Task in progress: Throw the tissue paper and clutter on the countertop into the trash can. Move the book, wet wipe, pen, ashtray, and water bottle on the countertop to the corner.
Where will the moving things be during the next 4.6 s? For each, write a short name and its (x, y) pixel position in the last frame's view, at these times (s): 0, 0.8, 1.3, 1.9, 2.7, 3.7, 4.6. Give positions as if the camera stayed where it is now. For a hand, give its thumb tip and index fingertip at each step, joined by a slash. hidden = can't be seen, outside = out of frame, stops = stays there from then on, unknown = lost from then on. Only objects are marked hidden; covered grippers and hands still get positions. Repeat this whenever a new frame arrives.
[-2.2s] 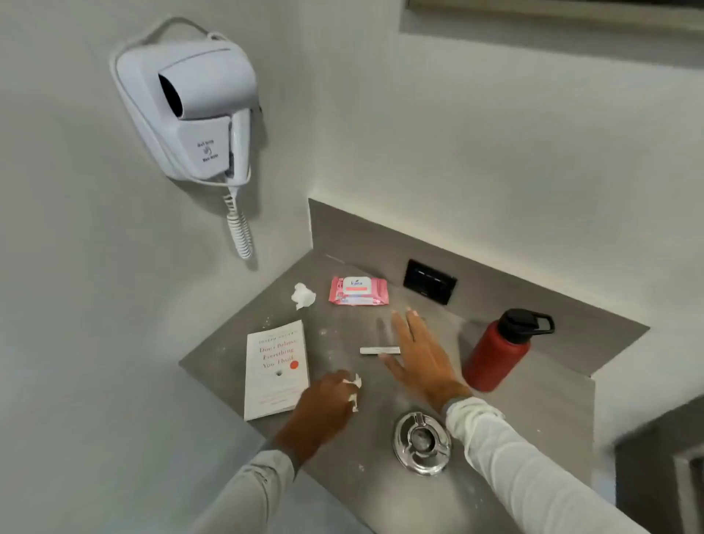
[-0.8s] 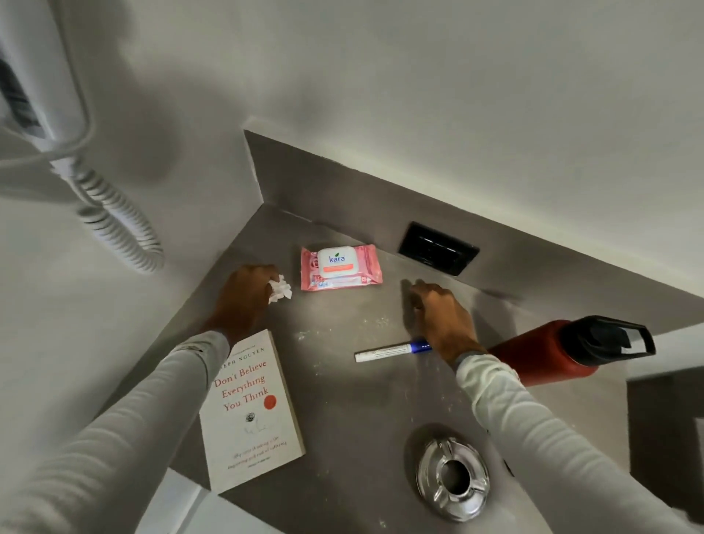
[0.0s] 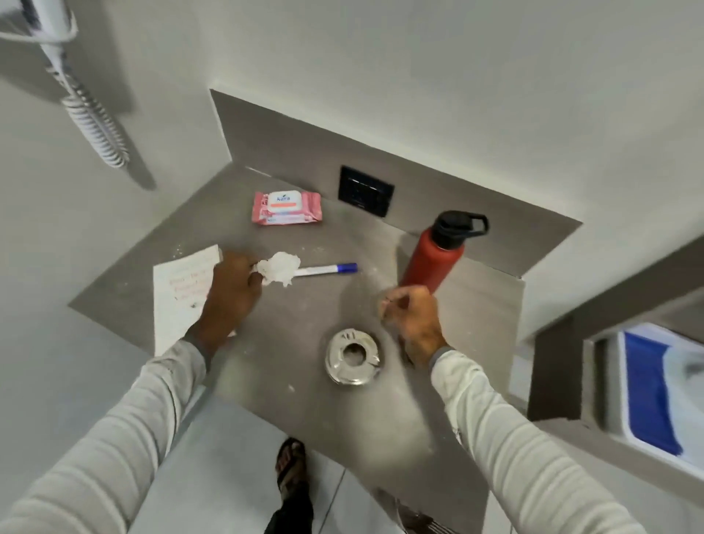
crumpled white tissue: (279, 268) (379, 345) outside (440, 509) outside hidden hidden
brown paper scrap: (384, 307) (418, 362) (559, 451) hidden hidden hidden hidden
white paperback book: (185, 295) (185, 295) (185, 295) (185, 295) (185, 295) (185, 295) (244, 228)
round steel ashtray: (353, 357) (353, 357) (353, 357) (353, 357) (353, 357) hidden (335, 344)
left hand: (256, 274)/(257, 276) (351, 345)/(353, 338) outside (433, 523)/(428, 512) (516, 533)/(497, 519) (192, 346)/(174, 339) (221, 252)/(215, 250)
right hand: (388, 310)/(384, 307) (421, 350)/(425, 345) (576, 444)/(569, 444) (459, 500)/(457, 501) (539, 497)/(542, 449) (275, 343)/(290, 292) (306, 346)/(335, 301)

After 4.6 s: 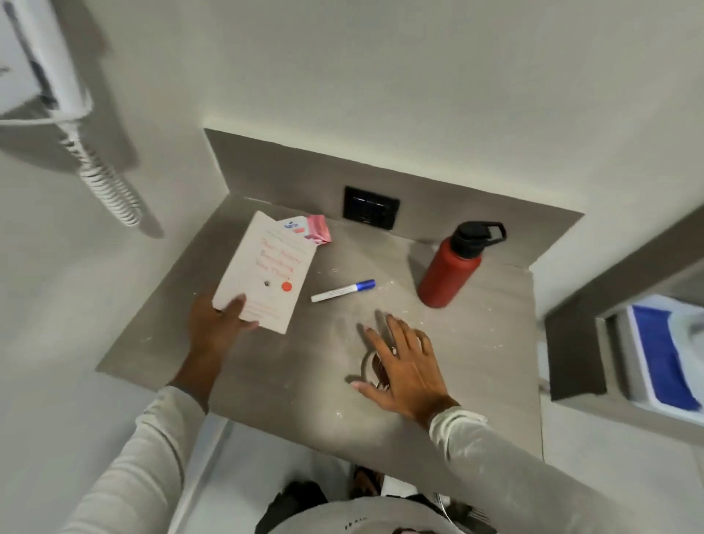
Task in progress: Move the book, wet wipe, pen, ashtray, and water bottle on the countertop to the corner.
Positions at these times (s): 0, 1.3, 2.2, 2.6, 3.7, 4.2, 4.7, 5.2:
white paperback book: (267, 272) (219, 223) (215, 228) stops
round steel ashtray: (381, 369) (277, 258) (211, 229) stops
pink wet wipe pack: (307, 229) (307, 229) (307, 228) (291, 239) (234, 202) stops
white marker with blue cap: (343, 291) (343, 291) (343, 291) (343, 291) (343, 291) (312, 282) (259, 233) (257, 229)
left hand: (247, 300)/(238, 298) (198, 257)/(195, 247) (198, 264)/(179, 239) (216, 264)/(203, 239) (226, 256)/(219, 229) (246, 260)/(237, 232) (214, 259)/(203, 239) (264, 255)/(255, 235)
right hand: (355, 378)/(369, 326) (254, 273)/(280, 242) (235, 232)/(250, 212) (293, 249)/(285, 216) (306, 254)/(315, 240) (316, 287)/(313, 278) (259, 220)/(265, 224) (302, 242)/(302, 231)

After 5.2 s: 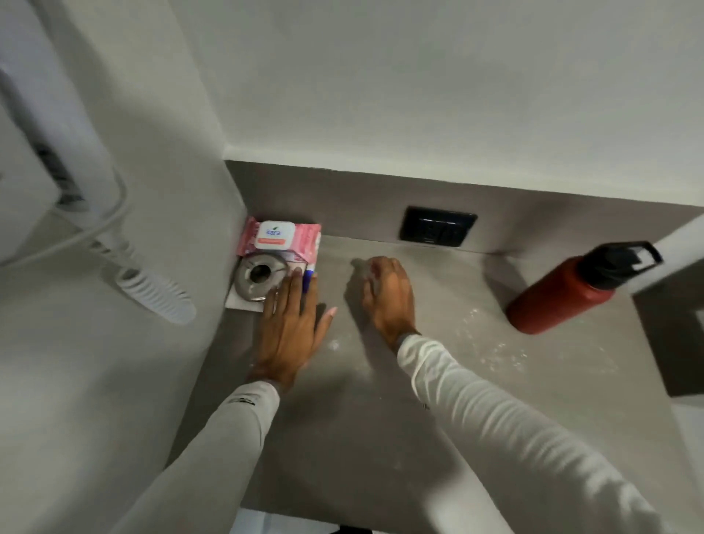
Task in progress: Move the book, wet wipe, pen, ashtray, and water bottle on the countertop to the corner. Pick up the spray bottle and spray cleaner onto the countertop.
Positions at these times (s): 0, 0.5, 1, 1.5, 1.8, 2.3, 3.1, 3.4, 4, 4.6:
red water bottle: (572, 290) (564, 283) (392, 233) (315, 211) (320, 215) (336, 218) stops
left hand: (329, 306)/(308, 279) (423, 318)/(405, 282) (313, 311)/(287, 279) (257, 300)/(251, 273) (243, 312)/(255, 275) (432, 320)/(420, 287) outside outside outside outside
right hand: (368, 281)/(365, 268) (502, 305)/(562, 293) (357, 265)/(389, 239) (295, 252)/(329, 223) (320, 266)/(334, 243) (492, 318)/(505, 289) outside outside outside outside

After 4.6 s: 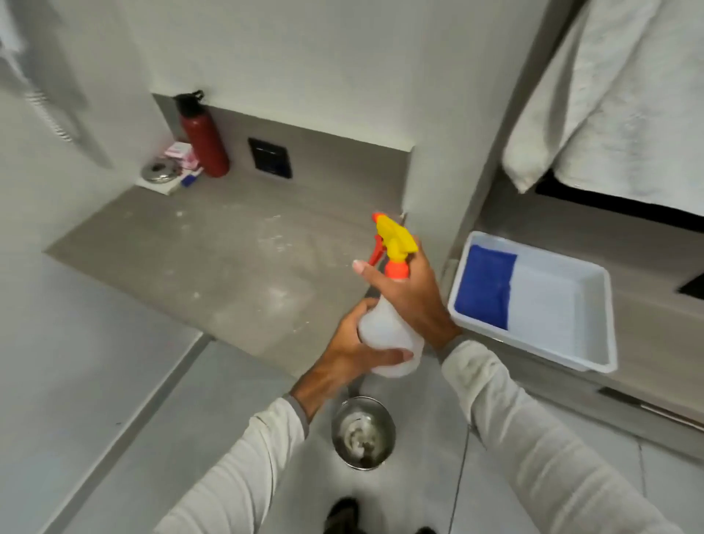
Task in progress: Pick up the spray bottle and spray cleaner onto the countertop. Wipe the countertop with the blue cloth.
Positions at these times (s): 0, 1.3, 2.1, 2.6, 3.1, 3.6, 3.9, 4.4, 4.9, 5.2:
spray bottle with yellow nozzle: (393, 308) (227, 336) (274, 288) (429, 283) (566, 284) stops
blue cloth: (485, 286) (485, 286) (485, 286) (485, 286) (485, 286) (485, 286) (498, 289) (513, 273) (380, 280) (286, 321)
left hand: (411, 358)/(391, 311) (229, 378)/(225, 335) (269, 332)/(276, 290) (451, 322)/(436, 275) (553, 308)/(542, 286) (504, 308)/(494, 290) (493, 314)/(488, 308) (503, 291)/(487, 261) (369, 300)/(356, 287) (255, 321)/(237, 300)
right hand: (355, 266)/(376, 232) (170, 283)/(189, 301) (233, 228)/(247, 253) (420, 254)/(434, 250) (582, 265)/(594, 266) (586, 262)/(614, 261) (516, 278)/(521, 289) (514, 263)/(510, 259) (404, 252)/(400, 244) (322, 328)/(335, 333)

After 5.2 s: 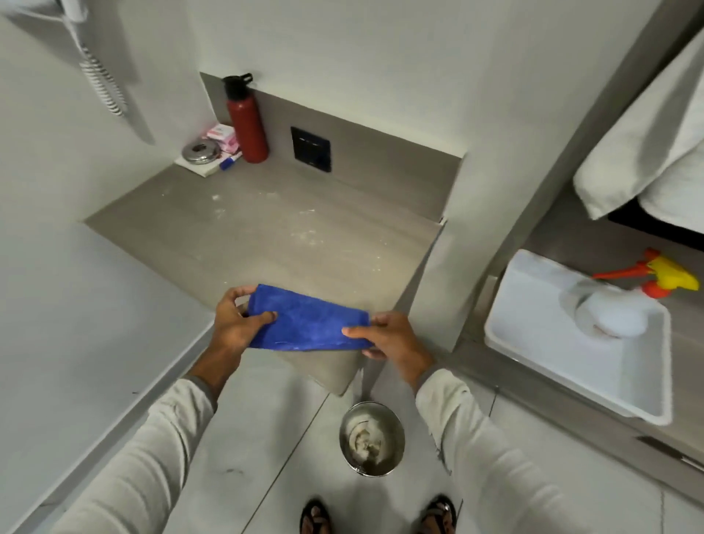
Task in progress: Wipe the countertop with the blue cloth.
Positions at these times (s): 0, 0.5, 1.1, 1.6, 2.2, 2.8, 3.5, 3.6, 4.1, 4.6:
blue cloth: (308, 322) (306, 318) (325, 302) (344, 302) (351, 228) (348, 244) (310, 215) (293, 224) (309, 314) (270, 205)
left hand: (276, 319)/(259, 295) (341, 320)/(308, 304) (352, 292)/(337, 269) (351, 314)/(372, 292) (366, 226)/(370, 211) (352, 250)/(373, 239) (323, 212)/(327, 198) (306, 221)/(307, 205) (322, 326)/(335, 296) (276, 210)/(287, 191)
right hand: (345, 333)/(359, 340) (396, 287)/(427, 277) (401, 255)/(420, 243) (412, 239)/(431, 232) (393, 237)/(415, 225) (394, 231)/(430, 225) (375, 242)/(407, 227) (373, 236)/(401, 224) (364, 234)/(391, 224) (323, 218)/(345, 205)

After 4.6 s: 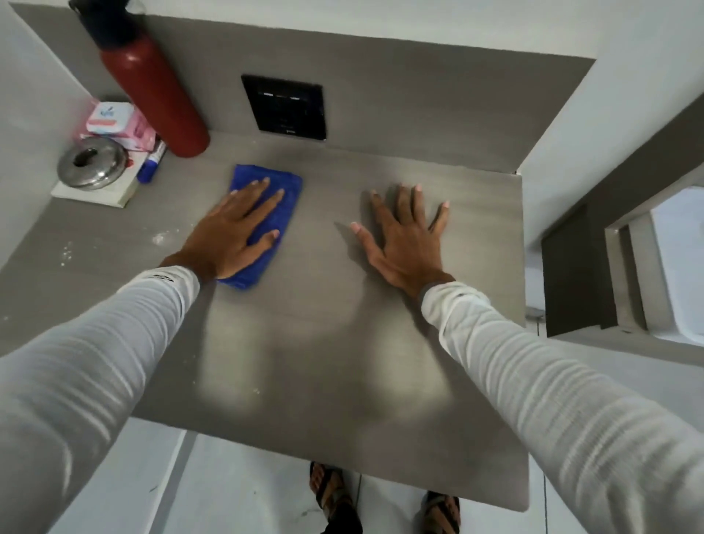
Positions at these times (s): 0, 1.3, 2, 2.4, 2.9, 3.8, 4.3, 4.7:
blue cloth: (257, 226) (245, 306) (189, 241) (220, 208) (234, 187) (178, 258) (146, 304) (191, 211)
left hand: (275, 234)/(276, 196) (270, 300)/(237, 280) (217, 234)/(199, 213) (252, 218)/(264, 187) (256, 174)/(250, 157) (204, 261)/(222, 232) (179, 299)/(181, 262) (218, 220)/(232, 190)
right hand: (359, 226)/(377, 193) (322, 235)/(351, 200) (312, 213)/(339, 187) (312, 212)/(345, 184) (307, 214)/(343, 182) (302, 210)/(336, 187) (244, 201)/(267, 183) (244, 197)/(269, 176)

